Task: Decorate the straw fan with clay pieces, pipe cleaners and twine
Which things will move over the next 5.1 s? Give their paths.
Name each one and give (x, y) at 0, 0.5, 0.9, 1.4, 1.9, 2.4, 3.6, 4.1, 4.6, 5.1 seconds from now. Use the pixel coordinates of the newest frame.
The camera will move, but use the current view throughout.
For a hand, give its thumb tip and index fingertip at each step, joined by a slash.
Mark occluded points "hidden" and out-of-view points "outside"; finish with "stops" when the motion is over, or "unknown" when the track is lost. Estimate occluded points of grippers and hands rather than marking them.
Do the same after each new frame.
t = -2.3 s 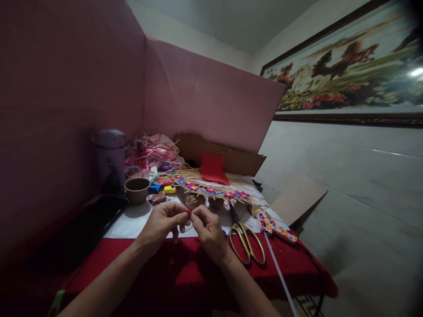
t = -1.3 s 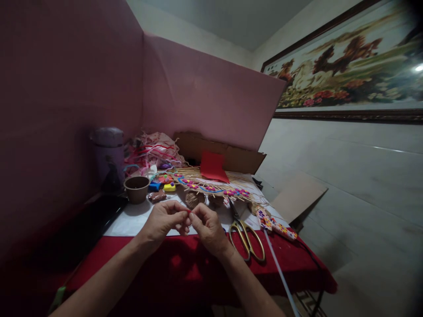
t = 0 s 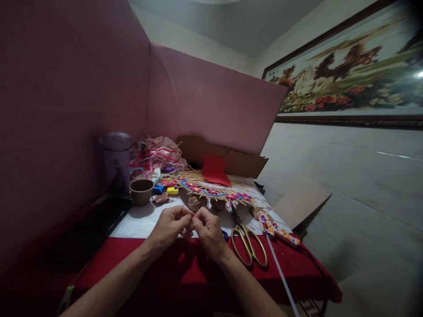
red pipe cleaner with coiled end: (193, 216) (193, 216) (195, 214) (183, 204) (183, 202) (182, 200) (179, 201) (177, 200) (177, 201) (171, 200)
gold-handled scissors: (244, 235) (244, 235) (244, 235) (244, 235) (244, 234) (219, 257) (190, 230) (189, 230) (189, 230) (217, 242)
left hand: (196, 214)/(193, 218) (196, 215)/(193, 223) (196, 214)/(196, 217) (183, 201)/(180, 204) (183, 202)/(180, 202) (182, 201)/(179, 201) (179, 199)/(177, 203) (178, 200)/(175, 203) (178, 200)/(174, 203) (171, 198)/(168, 198)
right hand: (192, 216)/(195, 225) (193, 217)/(196, 225) (195, 215)/(197, 224) (219, 216)/(213, 214) (251, 242)/(248, 236) (214, 287)/(217, 266) (174, 239)/(190, 237) (172, 238)/(189, 235) (172, 233)/(188, 231) (212, 261)/(217, 254)

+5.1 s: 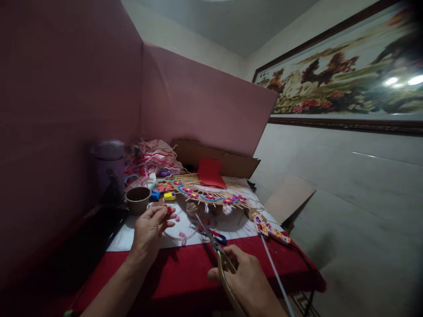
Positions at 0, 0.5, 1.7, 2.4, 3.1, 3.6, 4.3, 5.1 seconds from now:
gold-handled scissors: (218, 250) (235, 236) stops
small pink craft piece: (177, 219) (177, 219) (177, 219) (180, 216) (196, 225) (195, 224) (182, 202) hidden
left hand: (171, 208)/(167, 208) (173, 209)/(169, 206) (173, 216)/(175, 217) (180, 216)/(179, 219) (195, 227)/(196, 227) (197, 225)/(196, 225) (188, 201)/(182, 203) (188, 201)/(184, 202)
right hand: (214, 269)/(219, 261) (243, 244)/(240, 243) (209, 242)/(207, 240) (210, 240)/(207, 237) (198, 222)/(196, 230) (197, 221)/(196, 232) (200, 203)/(197, 206) (197, 199)/(194, 203)

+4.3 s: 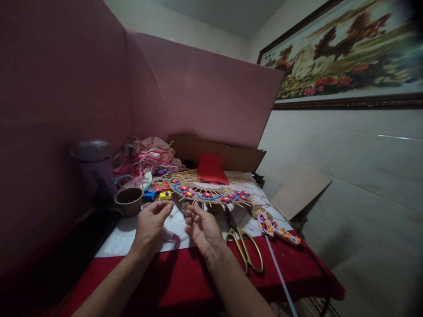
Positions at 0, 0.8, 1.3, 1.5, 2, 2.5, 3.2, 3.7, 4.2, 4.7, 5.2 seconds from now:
left hand: (178, 203)/(173, 205) (181, 202)/(177, 202) (181, 201)/(177, 201) (181, 201)/(177, 201) (181, 199)/(176, 200) (181, 199)/(176, 200) (181, 201)/(176, 200) (182, 199)/(178, 198) (182, 200)/(176, 194) (182, 200)/(177, 199) unknown
right hand: (194, 204)/(191, 207) (190, 199)/(187, 204) (189, 199)/(187, 205) (189, 198)/(187, 204) (189, 199)/(186, 204) (189, 199)/(186, 204) (189, 199)/(186, 204) (189, 200)/(186, 205) (189, 200)/(186, 205) (189, 200)/(186, 205) (194, 194)/(188, 208)

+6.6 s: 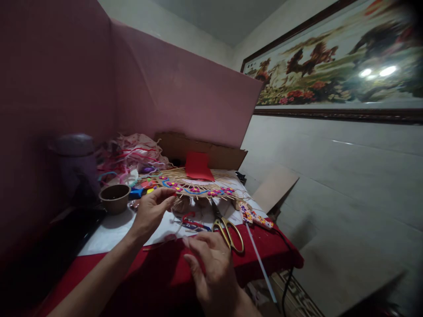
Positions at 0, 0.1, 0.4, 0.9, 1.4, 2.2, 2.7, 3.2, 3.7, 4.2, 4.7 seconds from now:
floral patterned glue gun: (252, 217) (252, 217) (252, 217) (252, 217) (252, 217) (252, 217) (252, 217) (251, 213) (252, 207) (282, 194) (242, 221)
left hand: (177, 197)/(176, 193) (180, 198)/(179, 195) (189, 232)/(192, 230) (192, 235)/(195, 237) (191, 229)/(193, 228) (192, 231)/(194, 232) (190, 225)/(192, 223) (190, 226)/(190, 223) (190, 226)/(190, 223) (190, 223)/(191, 221) (187, 219)/(188, 219)
right hand: (193, 255)/(186, 240) (215, 249)/(208, 243) (261, 221)/(256, 221) (225, 242)/(209, 229) (214, 260)/(196, 239) (206, 259)/(199, 230) (261, 219)/(255, 212) (257, 221)/(252, 211) (257, 217)/(256, 210) (282, 198)/(277, 199) (243, 226)/(243, 242)

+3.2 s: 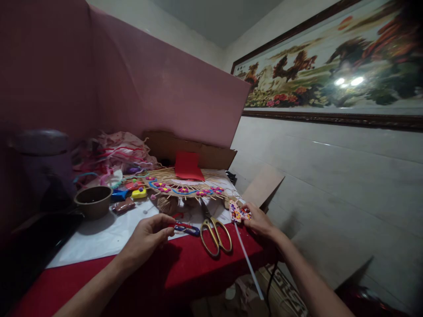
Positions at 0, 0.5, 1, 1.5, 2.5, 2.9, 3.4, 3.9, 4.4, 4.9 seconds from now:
floral patterned glue gun: (239, 212) (240, 206) (266, 192) (220, 219) (186, 230) (187, 230) (186, 231) (181, 232) stops
left hand: (177, 228)/(177, 225) (176, 229)/(177, 225) (176, 225)/(178, 223) (173, 221)/(175, 221) (170, 218)/(173, 218) (170, 220)/(173, 217) (171, 220)/(173, 224) (171, 220)/(173, 226) stops
right hand: (245, 219)/(241, 210) (245, 215)/(244, 209) (268, 196)/(263, 197) (230, 226)/(230, 241) (193, 241)/(193, 268) (194, 242)/(194, 268) (193, 240)/(189, 258) (189, 241)/(190, 255) (188, 241)/(191, 258) (187, 241)/(190, 259)

